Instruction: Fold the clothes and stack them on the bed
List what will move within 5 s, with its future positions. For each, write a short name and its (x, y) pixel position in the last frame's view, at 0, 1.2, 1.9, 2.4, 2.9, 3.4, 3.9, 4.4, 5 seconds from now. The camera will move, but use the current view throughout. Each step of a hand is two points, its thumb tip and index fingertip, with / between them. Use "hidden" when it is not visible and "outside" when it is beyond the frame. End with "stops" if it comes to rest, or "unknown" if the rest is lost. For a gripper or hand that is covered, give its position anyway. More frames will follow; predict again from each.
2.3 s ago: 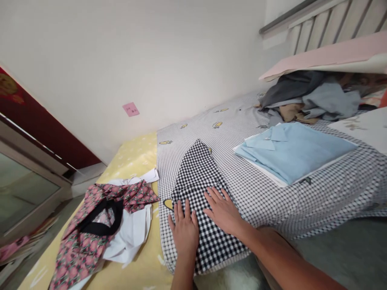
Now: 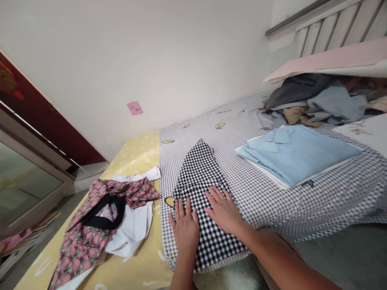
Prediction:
left hand: (191, 211)/(188, 199) (191, 212)/(188, 200) (192, 211)/(188, 199) (191, 211)/(188, 200) (191, 212)/(188, 199) (191, 211)/(188, 200) (191, 212)/(188, 200) (192, 212)/(188, 201) (210, 196)/(205, 182)
right hand: (204, 205)/(204, 192) (207, 201)/(210, 187) (209, 202)/(209, 190) (199, 201)/(194, 190) (204, 192)/(205, 182) stops

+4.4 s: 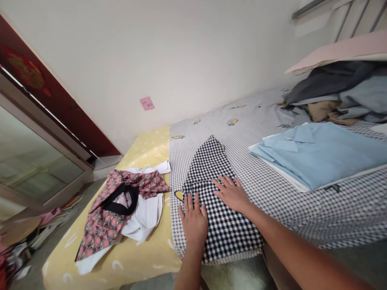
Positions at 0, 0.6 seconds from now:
left hand: (200, 206)/(197, 195) (220, 191)/(215, 178)

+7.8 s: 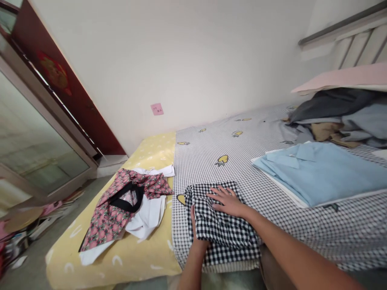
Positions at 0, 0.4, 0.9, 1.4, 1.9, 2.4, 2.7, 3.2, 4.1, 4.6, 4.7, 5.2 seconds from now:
black-and-white checkered garment: (221, 222) (220, 222) (220, 222) (221, 223) (221, 221) (216, 219) (214, 194) (225, 203) (224, 204) (227, 201) (235, 195) (246, 194)

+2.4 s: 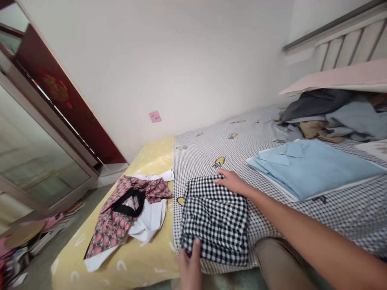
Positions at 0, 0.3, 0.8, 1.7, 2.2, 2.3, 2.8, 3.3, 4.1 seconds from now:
black-and-white checkered garment: (215, 219) (213, 195) (224, 204) (223, 204) (225, 201) (232, 195) (243, 194) (241, 192) (229, 203)
right hand: (216, 181)/(218, 180) (241, 178)/(243, 177) (257, 195)/(254, 192) (213, 224)/(202, 211) (234, 175)/(228, 175) unknown

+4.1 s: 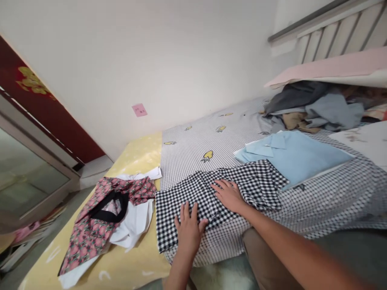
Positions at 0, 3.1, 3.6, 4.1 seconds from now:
black-and-white checkered garment: (218, 197) (225, 199) stops
right hand: (217, 192)/(211, 186) (185, 210)/(184, 199) (185, 210)/(184, 198) unknown

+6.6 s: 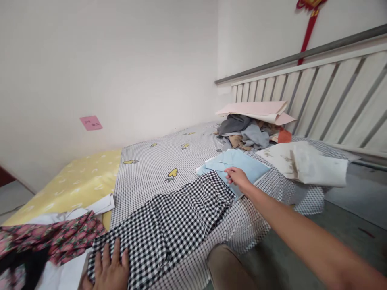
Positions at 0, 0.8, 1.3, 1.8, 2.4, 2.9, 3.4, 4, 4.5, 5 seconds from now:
black-and-white checkered garment: (166, 226) (162, 223) (165, 226) (171, 228) (149, 248) (152, 245) (164, 226) (176, 223) (175, 224) (173, 222)
right hand: (226, 169)/(224, 170) (217, 190)/(219, 190) (230, 186)/(231, 186) unknown

